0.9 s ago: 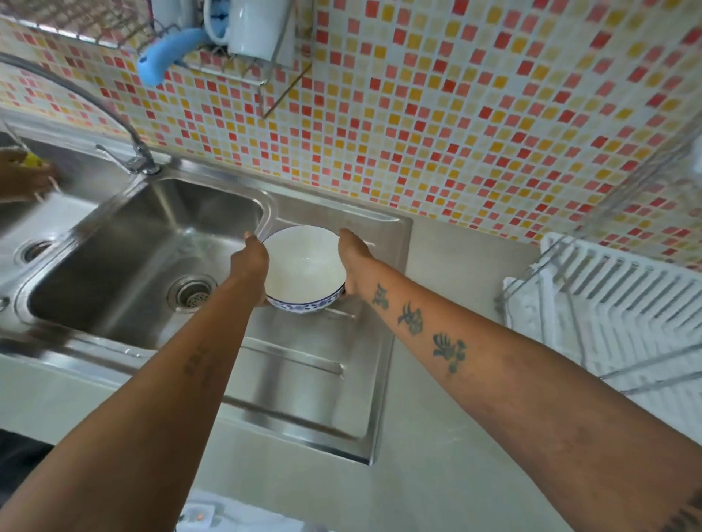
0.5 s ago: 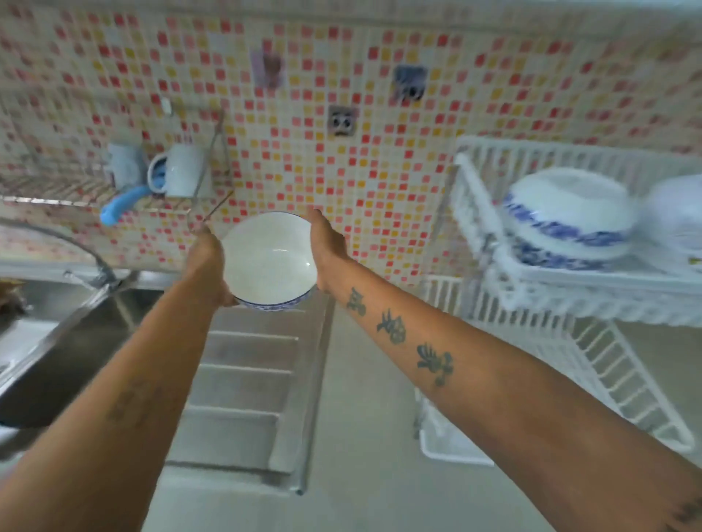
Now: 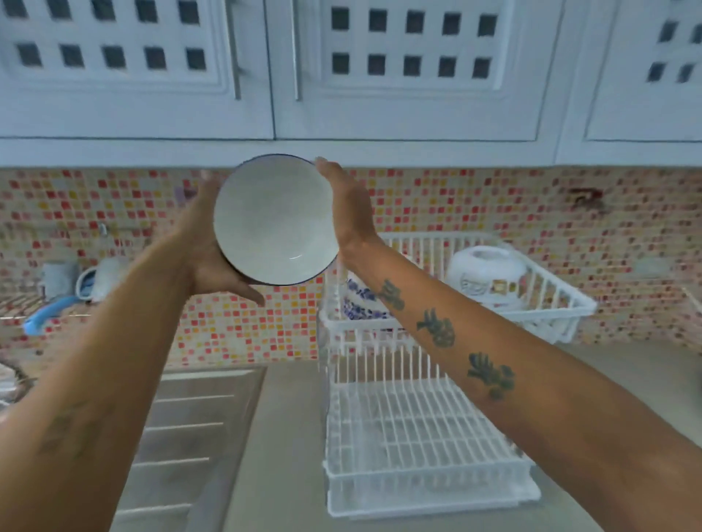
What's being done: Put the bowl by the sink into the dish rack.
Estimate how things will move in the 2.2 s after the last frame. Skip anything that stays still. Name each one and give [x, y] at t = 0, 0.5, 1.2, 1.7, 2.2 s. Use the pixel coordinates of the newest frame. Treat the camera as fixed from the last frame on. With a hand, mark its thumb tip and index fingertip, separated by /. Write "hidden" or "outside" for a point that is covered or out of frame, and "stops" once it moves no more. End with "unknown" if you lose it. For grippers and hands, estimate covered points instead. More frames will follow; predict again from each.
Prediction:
white bowl with blue floral pattern: [276, 219] [410, 192] [403, 251] [392, 267] [391, 271]
left hand: [217, 172]/[281, 210] [411, 172]/[395, 177] [429, 287]/[377, 225] [415, 296]/[362, 240] [411, 303]/[358, 245]
right hand: [313, 162]/[302, 166] [466, 150]/[422, 176] [419, 221]/[409, 225] [404, 240]/[395, 251] [408, 244]/[395, 256]

